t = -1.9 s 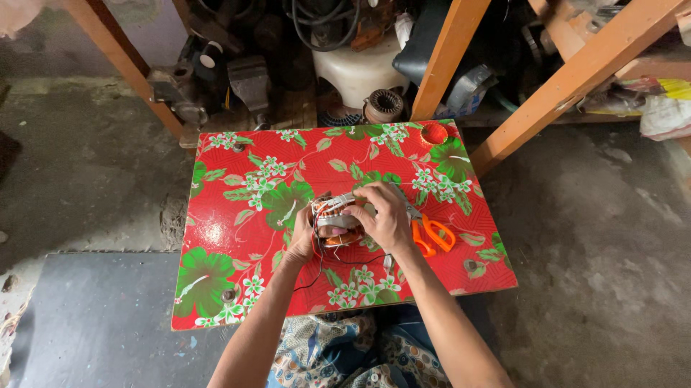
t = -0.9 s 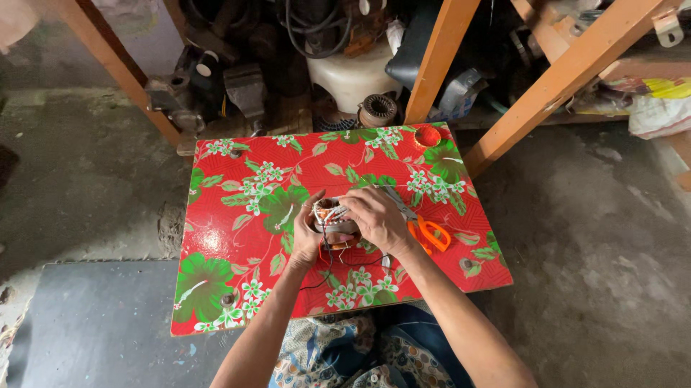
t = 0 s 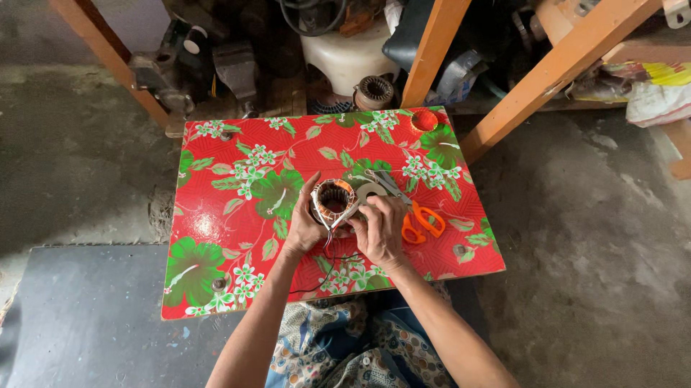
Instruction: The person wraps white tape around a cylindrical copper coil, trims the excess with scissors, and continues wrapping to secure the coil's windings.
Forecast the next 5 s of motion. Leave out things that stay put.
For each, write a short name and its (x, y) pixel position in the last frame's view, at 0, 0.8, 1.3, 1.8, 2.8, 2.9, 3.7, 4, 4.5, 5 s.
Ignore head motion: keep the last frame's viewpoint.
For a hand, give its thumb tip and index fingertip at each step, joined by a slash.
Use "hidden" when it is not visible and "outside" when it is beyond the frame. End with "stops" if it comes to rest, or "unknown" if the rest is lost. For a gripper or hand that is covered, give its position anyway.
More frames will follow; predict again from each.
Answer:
left hand: (347, 231)/(319, 172) (348, 231)/(326, 176) (345, 226)/(326, 178) (345, 227)/(326, 180) (325, 197)/(330, 183) (326, 198)/(330, 183) (324, 198)/(329, 184) (324, 198)/(328, 185) (314, 206)/(328, 181) (325, 238)/(342, 210)
right hand: (351, 218)/(362, 207) (350, 221)/(363, 200) (355, 217)/(364, 198) (356, 218)/(364, 204) (352, 222)/(346, 212) (352, 222)/(346, 212) (351, 222)/(347, 217) (351, 223)/(348, 218) (356, 224)/(350, 208) (354, 224)/(348, 212)

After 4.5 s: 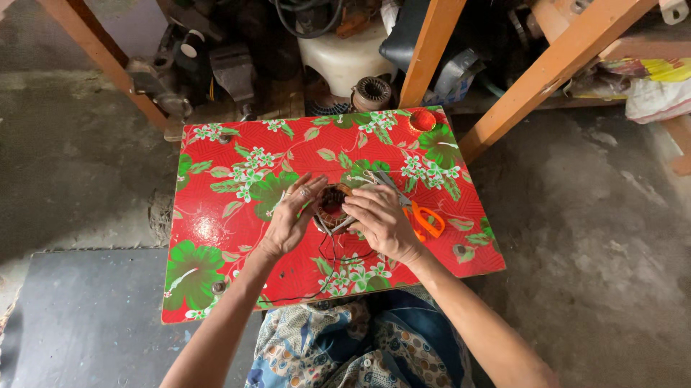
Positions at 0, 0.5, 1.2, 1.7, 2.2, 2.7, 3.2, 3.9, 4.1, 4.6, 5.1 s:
left hand: (312, 207)/(324, 182) (323, 238)/(339, 210) (321, 231)/(330, 217) (322, 231)/(327, 219) (327, 242)/(324, 188) (336, 232)/(322, 181) (338, 232)/(325, 184) (338, 240)/(311, 182) (338, 237)/(319, 187) (352, 241)/(321, 186) (353, 238)/(322, 187)
right hand: (353, 225)/(346, 208) (351, 224)/(345, 212) (355, 224)/(352, 220) (354, 223)/(353, 223) (337, 232)/(347, 175) (326, 238)/(336, 175) (325, 235)/(335, 179) (357, 233)/(362, 179) (365, 220)/(364, 206) (364, 216)/(365, 218) (365, 213)/(367, 216)

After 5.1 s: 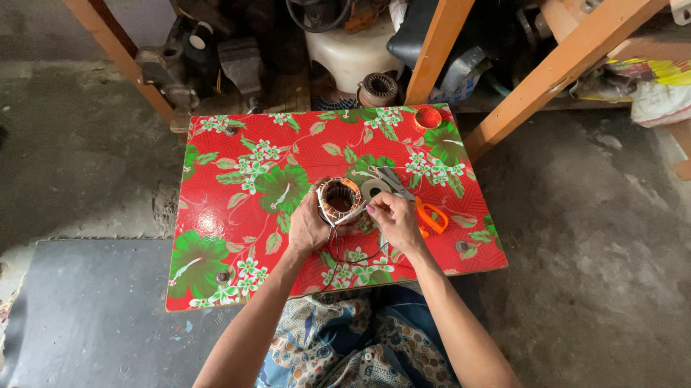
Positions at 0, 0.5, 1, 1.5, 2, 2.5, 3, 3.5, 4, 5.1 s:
left hand: (357, 231)/(326, 180) (354, 226)/(328, 183) (353, 226)/(328, 185) (345, 233)/(325, 179) (358, 223)/(351, 166) (342, 211)/(344, 170) (335, 207)/(344, 171) (338, 210)/(346, 175) (343, 208)/(344, 169) (344, 208)/(345, 170)
right hand: (369, 206)/(371, 210) (366, 203)/(370, 207) (367, 203)/(368, 208) (365, 204)/(368, 209) (365, 205)/(367, 207) (357, 195)/(357, 191) (354, 188)/(352, 185) (355, 190)/(353, 188) stops

